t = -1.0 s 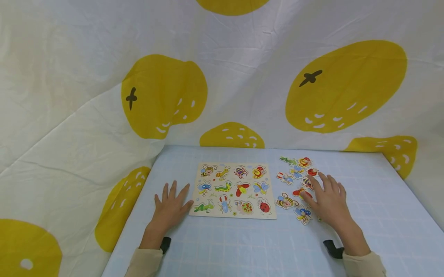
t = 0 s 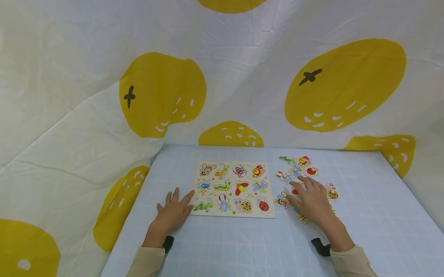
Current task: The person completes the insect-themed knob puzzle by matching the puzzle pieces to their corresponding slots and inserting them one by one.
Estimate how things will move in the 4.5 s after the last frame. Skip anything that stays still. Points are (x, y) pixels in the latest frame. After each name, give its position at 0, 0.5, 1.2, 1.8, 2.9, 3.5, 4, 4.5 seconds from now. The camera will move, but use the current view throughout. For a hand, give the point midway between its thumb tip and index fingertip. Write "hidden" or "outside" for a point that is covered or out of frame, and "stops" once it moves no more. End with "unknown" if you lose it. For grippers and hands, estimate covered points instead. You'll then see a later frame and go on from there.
bee puzzle piece: (283, 201) (283, 201) (282, 200) (281, 200) (281, 198) (269, 187) (248, 180) (228, 170)
right hand: (290, 193) (285, 198) (285, 203) (284, 202) (284, 200) (272, 189) (251, 181) (228, 170)

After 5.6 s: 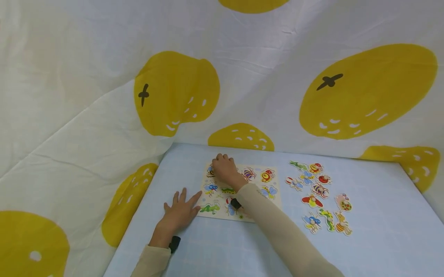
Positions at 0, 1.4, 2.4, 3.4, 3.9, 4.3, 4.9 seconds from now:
right hand: (213, 167) (235, 168) (274, 182) (321, 195) (337, 205) (344, 217) (345, 226)

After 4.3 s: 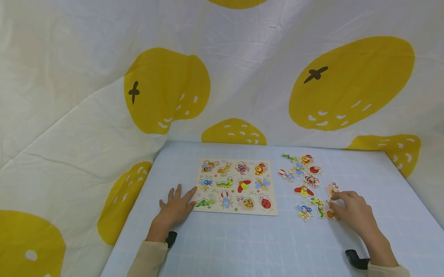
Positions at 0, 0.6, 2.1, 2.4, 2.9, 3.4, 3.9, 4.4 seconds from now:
orange ant puzzle piece: (331, 214) (332, 210) (317, 201) (304, 194) (288, 185) (272, 179) (257, 173) (243, 170)
right hand: (333, 205) (335, 214) (320, 205) (307, 198) (290, 188) (274, 182) (258, 175) (245, 172)

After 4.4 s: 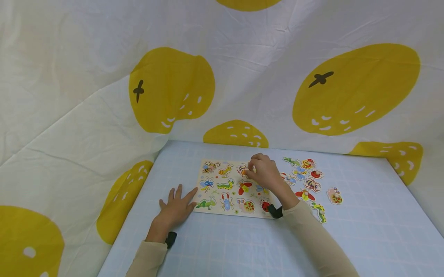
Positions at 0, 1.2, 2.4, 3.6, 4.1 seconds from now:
orange ant puzzle piece: (246, 172) (225, 172) stops
right hand: (247, 174) (224, 173) (224, 173) (232, 165) (243, 164)

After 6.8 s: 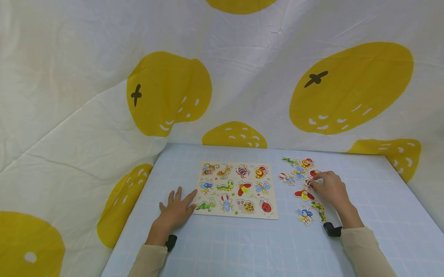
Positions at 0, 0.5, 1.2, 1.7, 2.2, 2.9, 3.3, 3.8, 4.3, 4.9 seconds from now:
striped spider puzzle piece: (312, 184) (312, 183) (312, 183) (312, 183) (312, 184) (310, 183) (304, 179) (292, 175) (278, 173) (261, 171)
right hand: (314, 183) (313, 186) (313, 187) (314, 187) (315, 187) (313, 186) (306, 184) (293, 177) (280, 174) (262, 172)

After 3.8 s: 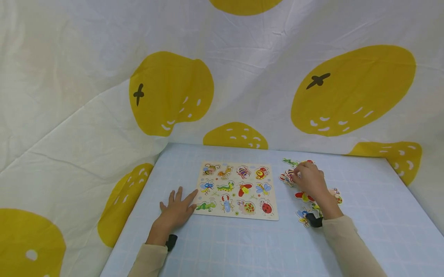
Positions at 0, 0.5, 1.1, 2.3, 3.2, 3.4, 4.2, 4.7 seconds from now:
striped spider puzzle piece: (293, 176) (279, 174) (262, 172) (243, 172) stops
right hand: (294, 178) (281, 175) (263, 173) (245, 172) (243, 172) (243, 172) (247, 169) (262, 168)

